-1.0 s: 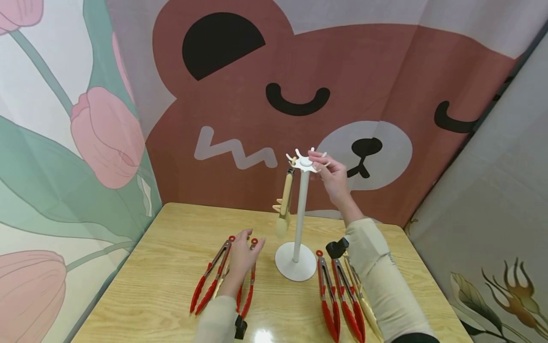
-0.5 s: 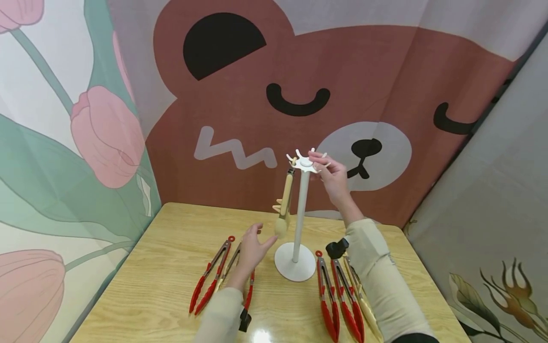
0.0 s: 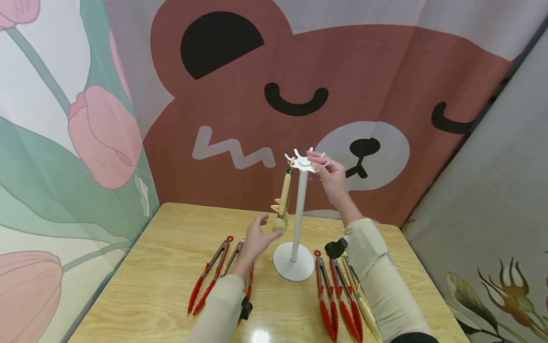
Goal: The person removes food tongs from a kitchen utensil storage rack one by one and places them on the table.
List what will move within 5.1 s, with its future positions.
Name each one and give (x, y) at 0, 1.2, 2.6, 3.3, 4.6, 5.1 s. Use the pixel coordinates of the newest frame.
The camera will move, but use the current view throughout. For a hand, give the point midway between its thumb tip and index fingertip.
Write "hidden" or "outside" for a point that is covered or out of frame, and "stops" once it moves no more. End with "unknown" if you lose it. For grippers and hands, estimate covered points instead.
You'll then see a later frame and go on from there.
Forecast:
beige food tongs: (284, 197) (285, 196) (285, 198) (281, 195) (272, 189) (267, 186)
left hand: (278, 223) (284, 209) (286, 209) (283, 205) (274, 200) (269, 200)

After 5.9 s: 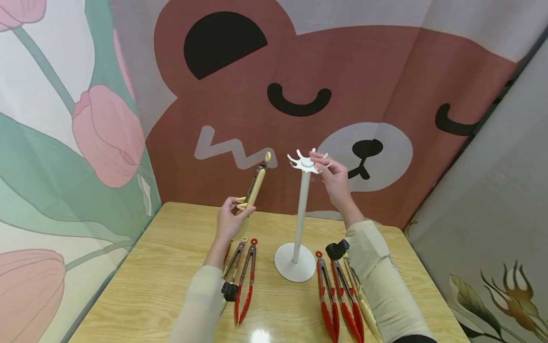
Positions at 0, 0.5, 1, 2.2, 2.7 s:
beige food tongs: (253, 192) (243, 199) (232, 203) (216, 215) hidden
left hand: (251, 205) (242, 211) (230, 217) (214, 230) unknown

